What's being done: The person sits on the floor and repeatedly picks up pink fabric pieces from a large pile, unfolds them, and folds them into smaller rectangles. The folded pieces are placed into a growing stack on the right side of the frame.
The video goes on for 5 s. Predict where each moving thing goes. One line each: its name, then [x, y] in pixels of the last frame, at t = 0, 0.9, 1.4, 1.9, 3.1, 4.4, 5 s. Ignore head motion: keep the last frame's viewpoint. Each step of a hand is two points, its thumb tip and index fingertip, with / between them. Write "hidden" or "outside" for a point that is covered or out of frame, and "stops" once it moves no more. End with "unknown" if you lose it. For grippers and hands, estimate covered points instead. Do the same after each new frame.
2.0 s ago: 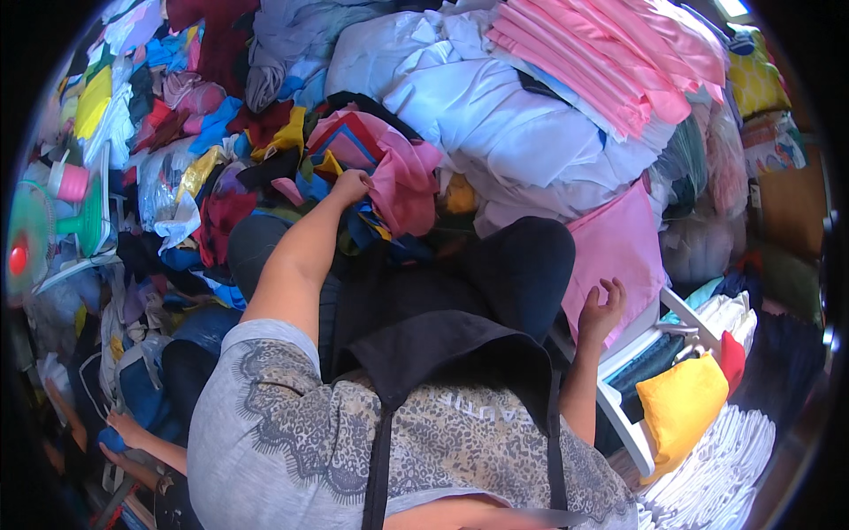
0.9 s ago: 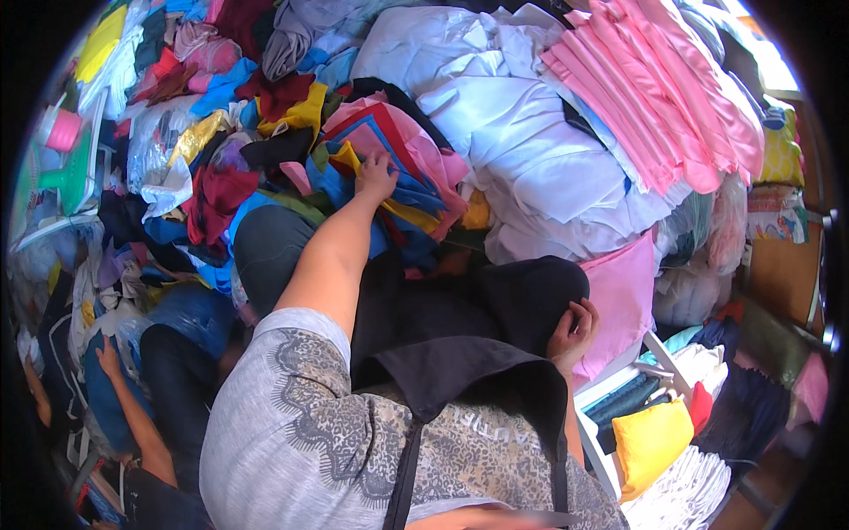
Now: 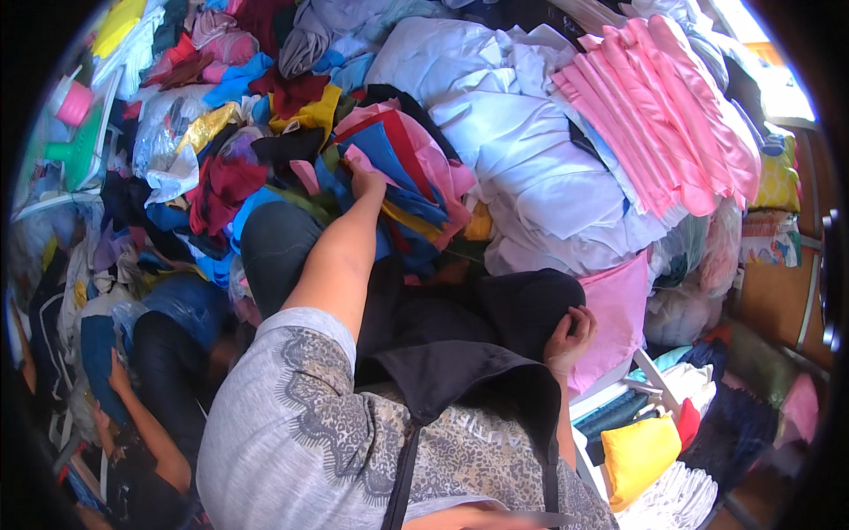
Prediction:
pink fabric piece: [369, 164] [421, 171] [476, 103] [492, 238] [656, 308] [647, 353] [603, 316]
left hand: [371, 169]/[363, 161] [410, 140]/[398, 141] [572, 90]/[559, 86] [691, 279]/[675, 284] [696, 246]/[698, 235] [671, 279]/[670, 242] [365, 222]/[361, 212]
right hand: [569, 317]/[572, 310] [564, 314]/[569, 308] [552, 304]/[563, 295] [626, 321]/[669, 250] [694, 382]/[699, 381] [646, 366]/[647, 367] [590, 359]/[595, 358]

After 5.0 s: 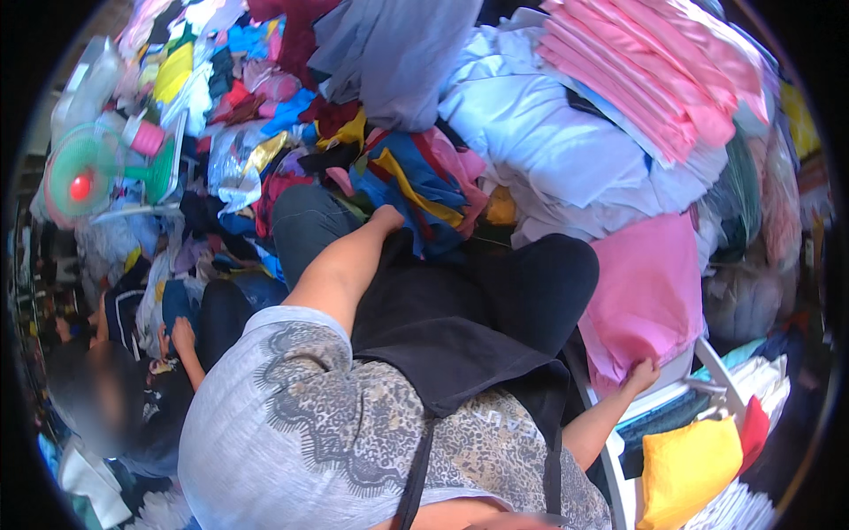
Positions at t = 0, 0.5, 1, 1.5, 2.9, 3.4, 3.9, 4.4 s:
small pink fabric scrap: [340, 179] [340, 179] [352, 169] [365, 198] stops
left hand: [400, 218]/[398, 211] [376, 186]/[360, 181] [356, 169]/[359, 175] [412, 194]/[411, 199] [409, 198]/[399, 194] [375, 192]/[373, 194] [371, 186]/[368, 184] [377, 193]/[371, 190]
right hand: [647, 356]/[654, 356] [649, 365]/[661, 363] [650, 375]/[664, 377] [673, 295]/[685, 290] [562, 278]/[567, 268] [563, 282]/[566, 271] [567, 283]/[569, 272] [562, 274]/[565, 262]

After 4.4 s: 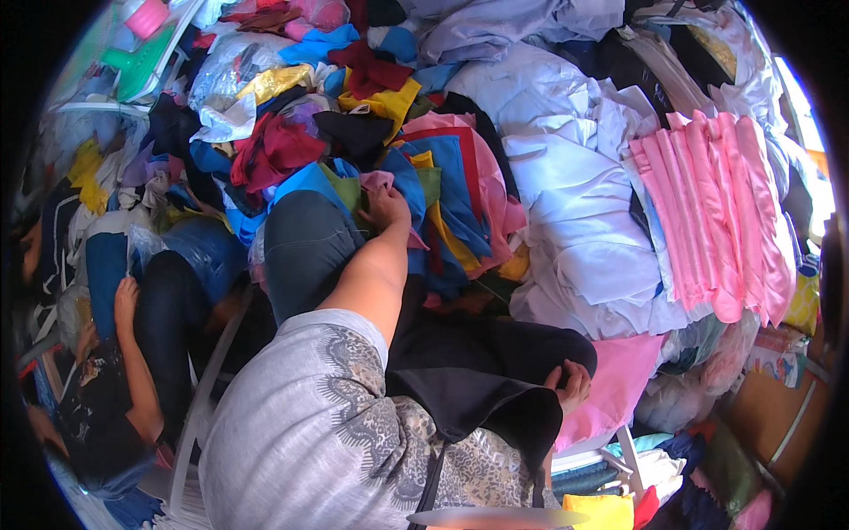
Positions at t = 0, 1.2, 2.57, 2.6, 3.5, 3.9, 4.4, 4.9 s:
pale pink fabric piece: hidden [493, 213] [613, 450] [618, 451] [635, 465] [615, 435] [596, 438] [596, 438]
left hand: [390, 187]/[382, 180] [476, 268]/[479, 249] [580, 308]/[579, 297] [594, 308]/[591, 297] [601, 368]/[610, 358] [585, 352]/[608, 325] [265, 171]/[260, 150] [270, 251]/[269, 245]
right hand: [560, 370]/[568, 363] [561, 366]/[571, 360] [660, 405]/[655, 397] [660, 407]/[656, 400] [587, 444]/[586, 441] [563, 427]/[563, 425] [596, 415]/[603, 410] [646, 328]/[658, 312]

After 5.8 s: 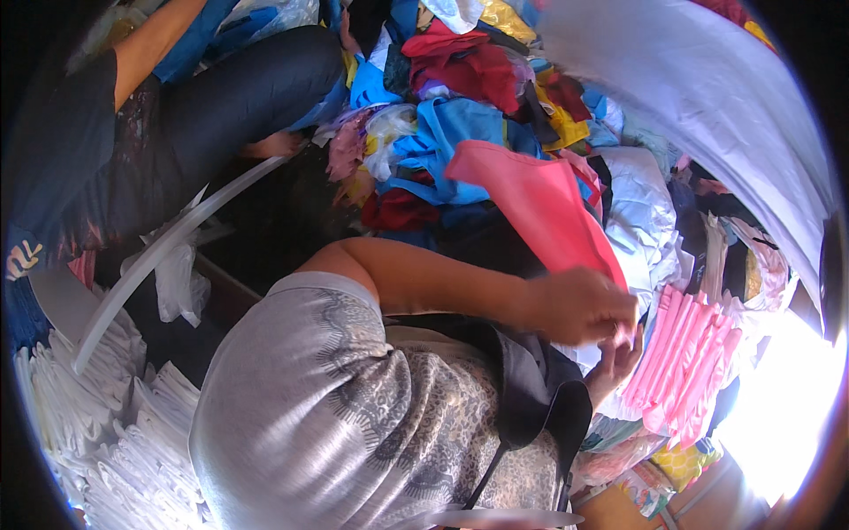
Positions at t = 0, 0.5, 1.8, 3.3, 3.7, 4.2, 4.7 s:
salmon pink fabric piece: [544, 212] [534, 240] [584, 406] [537, 422] [542, 429] stops
pink fabric piece: hidden hidden hidden hidden hidden [560, 261] [569, 240]
bunch of multicolored fabric pieces: [581, 277] [581, 277] [581, 277] [572, 238] [569, 226] [562, 215] [554, 219]
left hand: [612, 338]/[617, 327] [584, 411]/[584, 394] [651, 434]/[654, 419] [536, 271]/[543, 259] [544, 264]/[560, 261] [559, 261]/[562, 259] [559, 225]/[559, 226]
right hand: [612, 342]/[635, 330] [573, 384]/[582, 377] [576, 487]/[581, 484] [513, 453]/[523, 458] [563, 403]/[576, 402] [566, 395]/[577, 394] [568, 393]/[577, 394]

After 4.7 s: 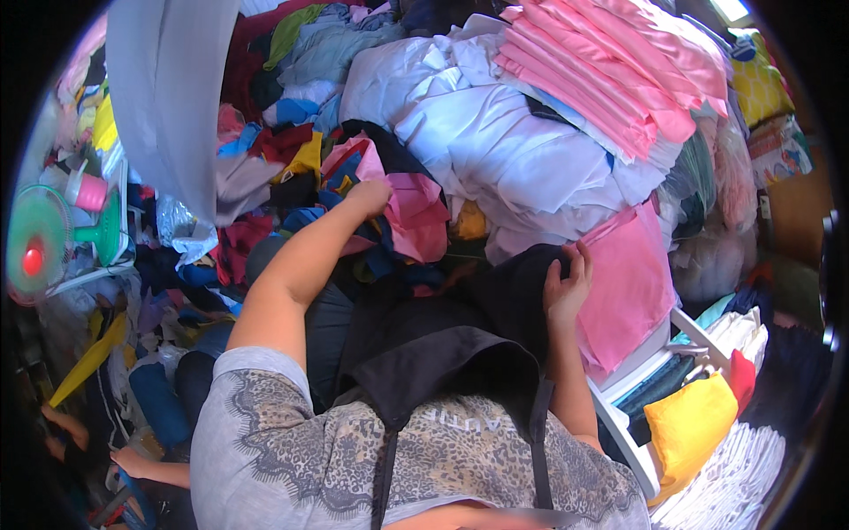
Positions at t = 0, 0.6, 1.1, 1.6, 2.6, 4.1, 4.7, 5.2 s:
pink fabric piece: [402, 189] [495, 215] [557, 252] [643, 250] [687, 339] [626, 283] stops
pink fabric piece: hidden hidden hidden hidden hidden [365, 181] [357, 167] [469, 197]
left hand: [379, 202]/[384, 198] [494, 143]/[497, 131] [599, 199]/[591, 165] [682, 200]/[673, 176] [684, 297]/[687, 285] [432, 219]/[431, 203] [388, 169]/[387, 160] [526, 284]/[536, 281]
right hand: [559, 261]/[567, 248] [554, 254]/[581, 231] [600, 251]/[599, 246] [669, 277]/[676, 274] [722, 424]/[725, 421] [604, 290]/[621, 287] [607, 294]/[623, 289] [569, 290]/[595, 254]

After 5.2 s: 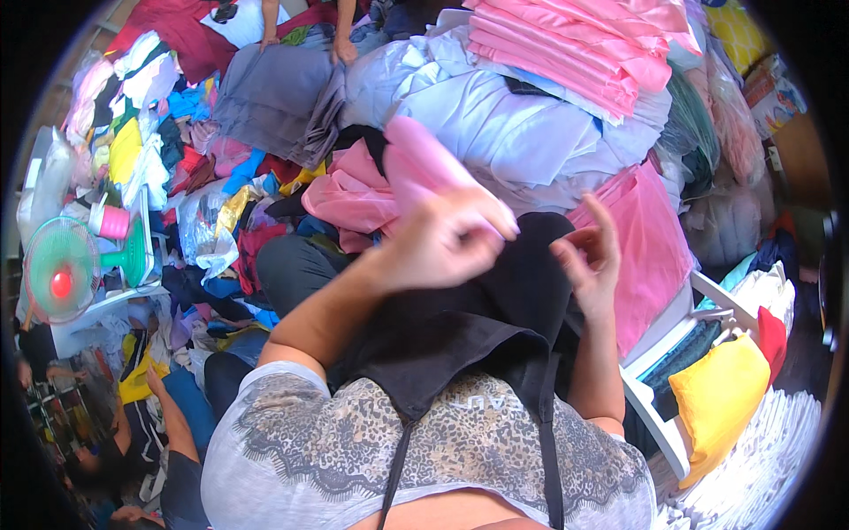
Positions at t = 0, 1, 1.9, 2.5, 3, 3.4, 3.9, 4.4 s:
pink fabric piece: [427, 166] [704, 209] [630, 253] [636, 250] stops
pink fabric piece: hidden hidden [380, 195] [380, 195] [399, 193] [381, 173] [485, 308] [479, 257]
left hand: [493, 238]/[501, 232] [701, 143]/[701, 130] [457, 194]/[456, 195] [443, 217]/[449, 202] [413, 193]/[410, 192] [369, 135]/[371, 126] [467, 183]/[488, 171] [518, 125]/[525, 115]
right hand: [557, 249]/[579, 210] [775, 270]/[776, 271] [640, 328]/[638, 327] [641, 344]/[644, 338] [644, 298]/[649, 287] [634, 280]/[640, 267] [541, 209]/[591, 153] [495, 240]/[496, 200]

